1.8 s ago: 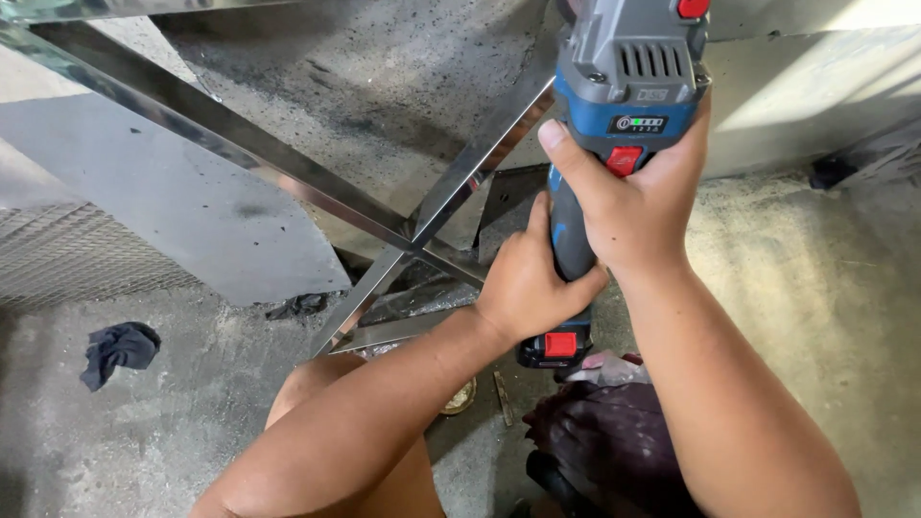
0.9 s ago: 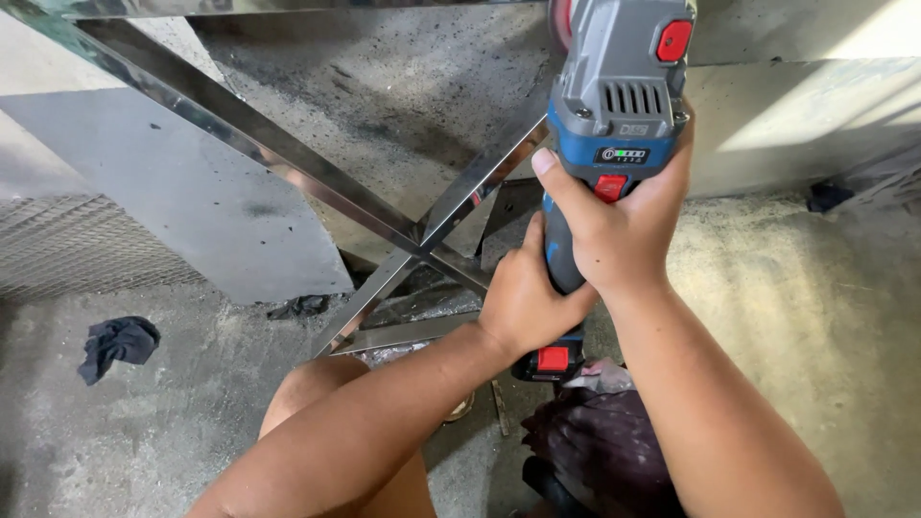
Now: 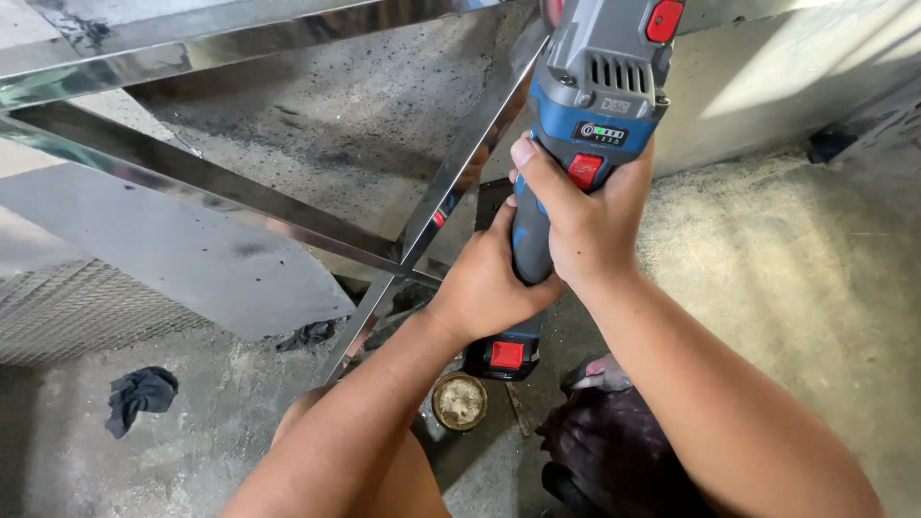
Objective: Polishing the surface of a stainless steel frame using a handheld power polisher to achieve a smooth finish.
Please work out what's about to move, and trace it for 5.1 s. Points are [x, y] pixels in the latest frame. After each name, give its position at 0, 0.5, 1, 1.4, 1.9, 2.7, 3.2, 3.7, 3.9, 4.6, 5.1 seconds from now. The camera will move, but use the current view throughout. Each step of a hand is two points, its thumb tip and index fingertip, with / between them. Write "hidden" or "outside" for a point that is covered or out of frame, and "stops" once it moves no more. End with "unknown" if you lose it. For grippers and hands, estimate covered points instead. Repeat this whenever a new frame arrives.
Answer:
blue and grey cordless polisher: [583, 165] [549, 182] [549, 186] [553, 186] [551, 188] [557, 181] [542, 187] [574, 176] [565, 177] [558, 190] [536, 198]
left hand: [562, 279]/[527, 203] [564, 280]/[529, 224] [560, 283]/[524, 230] [557, 283]/[527, 229] [567, 280]/[529, 227] [566, 278]/[529, 226] [564, 278]/[522, 222] [565, 275]/[532, 228] [567, 276]/[533, 225] [565, 282]/[532, 230] [559, 281]/[523, 228]
right hand: [524, 145]/[562, 118] [492, 174]/[540, 111] [494, 176]/[540, 119] [494, 173]/[545, 124] [493, 181]/[536, 118] [498, 172]/[543, 121] [484, 181]/[522, 118] [515, 160]/[555, 129] [508, 162]/[552, 123] [503, 176]/[548, 125] [477, 193]/[521, 129]

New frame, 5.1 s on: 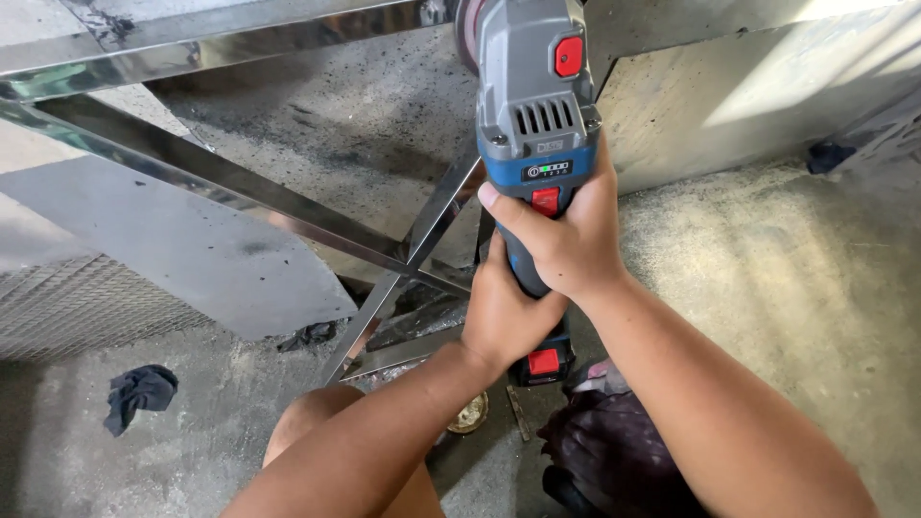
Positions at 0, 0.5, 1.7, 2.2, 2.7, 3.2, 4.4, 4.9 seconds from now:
left hand: [566, 280]/[530, 229] [572, 287]/[539, 242] [566, 287]/[536, 237] [568, 289]/[537, 250] [566, 290]/[534, 241] [561, 291]/[534, 250] [561, 289]/[533, 251] [562, 284]/[534, 239]
right hand: [489, 190]/[533, 129] [505, 189]/[550, 134] [495, 197]/[542, 133] [512, 188]/[565, 133] [499, 199]/[548, 138] [506, 194]/[559, 142] [509, 190]/[560, 138] [504, 186]/[556, 131]

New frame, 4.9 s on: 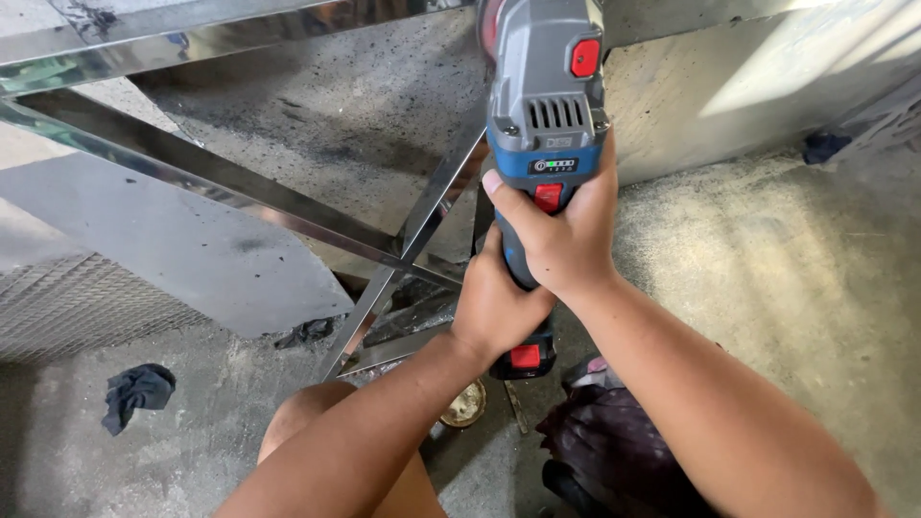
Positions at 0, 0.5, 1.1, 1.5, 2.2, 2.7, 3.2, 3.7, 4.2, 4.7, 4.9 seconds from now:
blue and grey cordless polisher: [547, 193] [538, 193] [536, 187] [542, 181] [548, 178] [591, 165] [583, 166] [595, 159] [572, 167] [574, 170] [591, 164]
left hand: [555, 275]/[528, 231] [550, 275]/[522, 234] [543, 272]/[516, 230] [541, 269]/[512, 229] [544, 266]/[518, 224] [557, 262]/[523, 201] [558, 262]/[526, 210] [566, 270]/[533, 213] [557, 273]/[525, 219] [564, 269]/[525, 220] [562, 270]/[524, 213]
right hand: [495, 176]/[547, 120] [483, 178]/[533, 121] [483, 168]/[538, 114] [487, 162]/[541, 113] [490, 162]/[544, 108] [540, 136]/[585, 105] [527, 139]/[564, 108] [537, 134]/[570, 107] [514, 143]/[566, 106] [516, 148]/[567, 112] [526, 137]/[579, 114]

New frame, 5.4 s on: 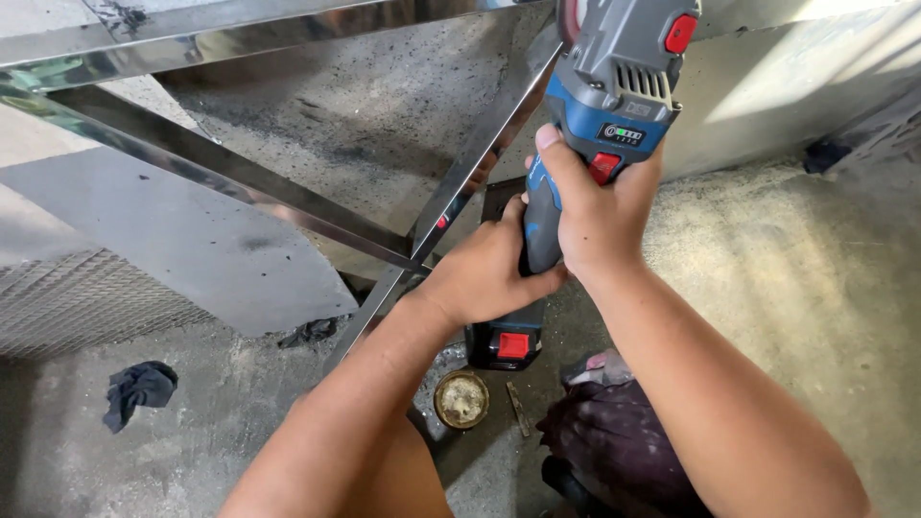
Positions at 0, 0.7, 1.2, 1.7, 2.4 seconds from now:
blue and grey cordless polisher: [602, 163] [591, 167] [574, 181] [556, 183] [550, 186]
left hand: [569, 277]/[526, 209] [570, 274]/[529, 215] [580, 278]/[531, 227] [575, 269]/[532, 231] [567, 273]/[538, 230]
right hand: [531, 137]/[585, 105] [531, 141]/[587, 114] [517, 164]/[567, 116] [500, 168]/[548, 110] [490, 172]/[546, 110]

